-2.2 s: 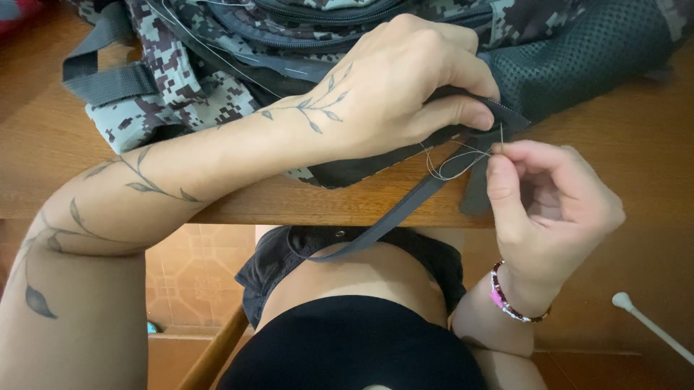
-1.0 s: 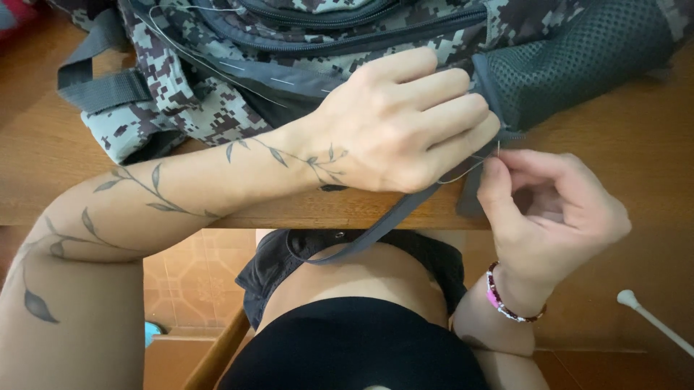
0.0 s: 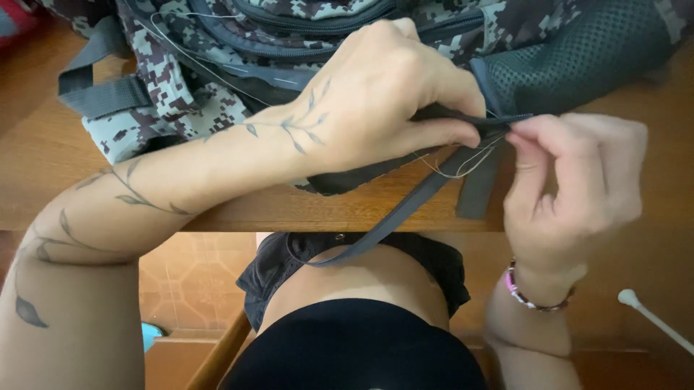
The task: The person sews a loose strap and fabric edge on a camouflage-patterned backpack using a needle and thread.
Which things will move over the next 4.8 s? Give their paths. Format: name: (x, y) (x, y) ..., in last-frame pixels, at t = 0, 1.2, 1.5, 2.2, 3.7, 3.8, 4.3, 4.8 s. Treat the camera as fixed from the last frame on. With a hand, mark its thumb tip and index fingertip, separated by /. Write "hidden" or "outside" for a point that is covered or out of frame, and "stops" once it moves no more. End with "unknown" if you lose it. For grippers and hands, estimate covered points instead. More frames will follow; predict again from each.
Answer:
camouflage backpack: (314, 38) (303, 39) (297, 44) outside outside outside outside (309, 4)
sewing needle with white thread: (501, 133) (498, 120) (483, 138) (455, 147) (459, 150) (451, 150) (516, 156) (421, 220)
left hand: (487, 140)/(465, 126) (459, 108)/(471, 114) (464, 115)/(476, 123) (466, 129)/(476, 121) (425, 131)/(433, 121) (427, 121)/(428, 119) (429, 116)/(430, 117) (418, 193)/(477, 182)
right hand: (527, 124)/(521, 124) (516, 94)/(515, 106) (485, 106)/(494, 118) (497, 135)/(524, 127) (487, 120)/(490, 114) (494, 117)/(500, 106) (570, 167)/(557, 142) (476, 307)/(495, 299)

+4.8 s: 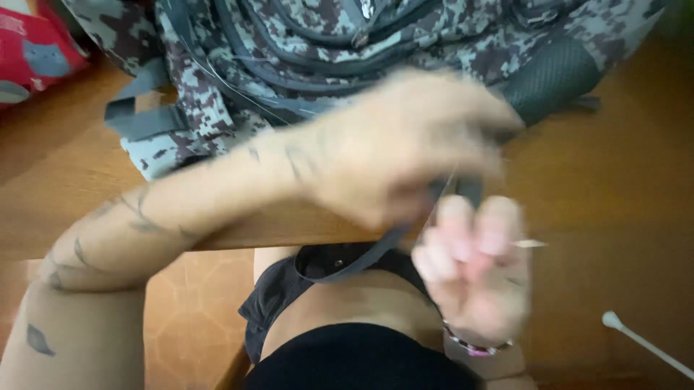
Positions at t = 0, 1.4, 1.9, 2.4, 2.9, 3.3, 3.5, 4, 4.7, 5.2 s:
camouflage backpack: (358, 49) (405, 81) stops
sewing needle with white thread: (442, 195) (428, 18) (448, 161) (494, 191) (489, 178) (481, 181) (470, 174) (477, 151) (480, 177) (476, 175)
right hand: (489, 265)/(502, 258) (496, 43)/(511, 11) (444, 171)/(454, 174) (495, 210)/(496, 216) (512, 203)/(502, 195) (501, 178)/(488, 179) (482, 158)/(480, 165) (486, 148)/(486, 155) (480, 198)/(490, 182) (502, 190)/(506, 191)

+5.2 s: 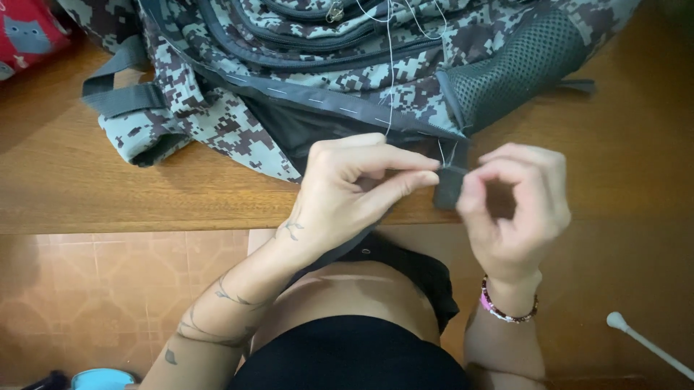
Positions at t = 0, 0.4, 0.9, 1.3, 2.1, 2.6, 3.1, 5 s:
sewing needle with white thread: (447, 157) (444, 152) (438, 183) (442, 159) (451, 180) (450, 155) (457, 143) (378, 34)
left hand: (433, 177)/(436, 163) (421, 163)/(426, 174) (439, 189)/(447, 180) (431, 167)/(433, 163) (444, 185)/(450, 185) (417, 158)/(417, 160) (403, 146)/(403, 143) (357, 67)/(351, 63)
right hand: (473, 173)/(480, 176) (476, 178)/(481, 183) (461, 178)/(456, 177) (457, 157)/(456, 155) (473, 171)/(478, 160) (494, 158)/(488, 165) (517, 135)/(507, 145) outside

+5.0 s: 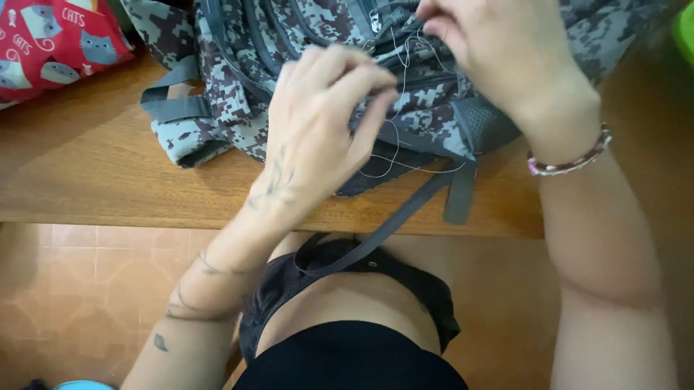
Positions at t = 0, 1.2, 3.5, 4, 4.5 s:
camouflage backpack: (380, 54) (380, 54) (380, 54) outside outside
sewing needle with white thread: (406, 65) (510, 109) (478, 215) (467, 163) (465, 135)
left hand: (392, 89)/(388, 86) (433, 119)/(437, 158) (201, 64)/(202, 73) (441, 161)/(435, 150) (428, 120)/(418, 122)
right hand: (425, 18)/(430, 16) (498, 130)/(483, 98) (531, 203)/(507, 198) (460, 164)/(465, 141) (483, 128)/(465, 129)

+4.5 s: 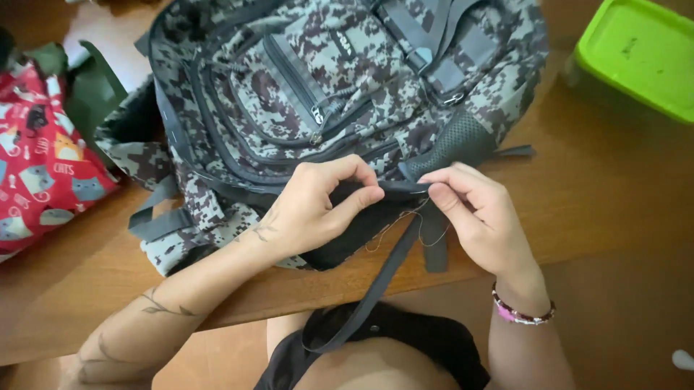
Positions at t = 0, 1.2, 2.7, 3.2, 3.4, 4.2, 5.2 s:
camouflage backpack: (342, 103) (301, 124) (296, 136) (293, 138) (289, 139) (288, 145) (294, 147)
sewing needle with white thread: (420, 195) (449, 210) (426, 197) (415, 201) (408, 213) (396, 201) (389, 201)
left hand: (380, 193)/(372, 196) (359, 214)/(364, 208) (381, 203)/(380, 198) (379, 196)/(382, 194) (378, 200)/(379, 199) (376, 197)/(379, 195) (375, 199)/(374, 195)
right hand: (432, 187)/(419, 188) (438, 194)/(433, 205) (411, 195)/(418, 194) (433, 197)/(431, 186) (420, 213)/(422, 208) (416, 201)/(409, 200) (399, 208)/(397, 205)

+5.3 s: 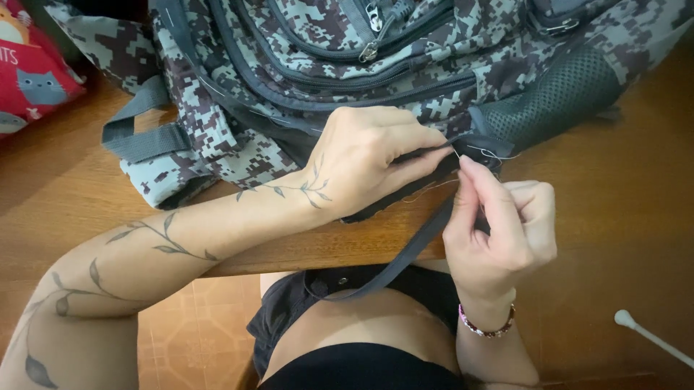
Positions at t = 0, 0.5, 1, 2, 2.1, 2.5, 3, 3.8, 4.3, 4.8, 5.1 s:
camouflage backpack: (374, 60) (373, 61) (372, 58) (362, 61) (359, 60) (360, 62) (361, 60) (349, 62) (358, 64) (355, 88) (355, 88)
sewing needle with white thread: (457, 154) (462, 163) (468, 166) (456, 151) (453, 150) (445, 159) (413, 172) (388, 226) (422, 237) (501, 212) (505, 207)
left hand: (445, 150)/(444, 143) (448, 169)/(448, 154) (432, 159)/(432, 158) (419, 148)/(431, 147) (419, 147)/(430, 147) (421, 146)/(433, 149) (423, 159)/(432, 155) (422, 154)/(428, 154) (380, 150)/(426, 190) (310, 218)/(297, 227) (309, 192)/(231, 202)
right hand: (472, 166)/(469, 161) (474, 161)/(477, 161) (485, 160)/(475, 157) (461, 129)/(462, 141) (457, 130)/(461, 140) (433, 144)/(455, 141) (457, 144)/(487, 152) (359, 307)/(362, 307) (438, 231)/(443, 238) outside outside/(635, 200)

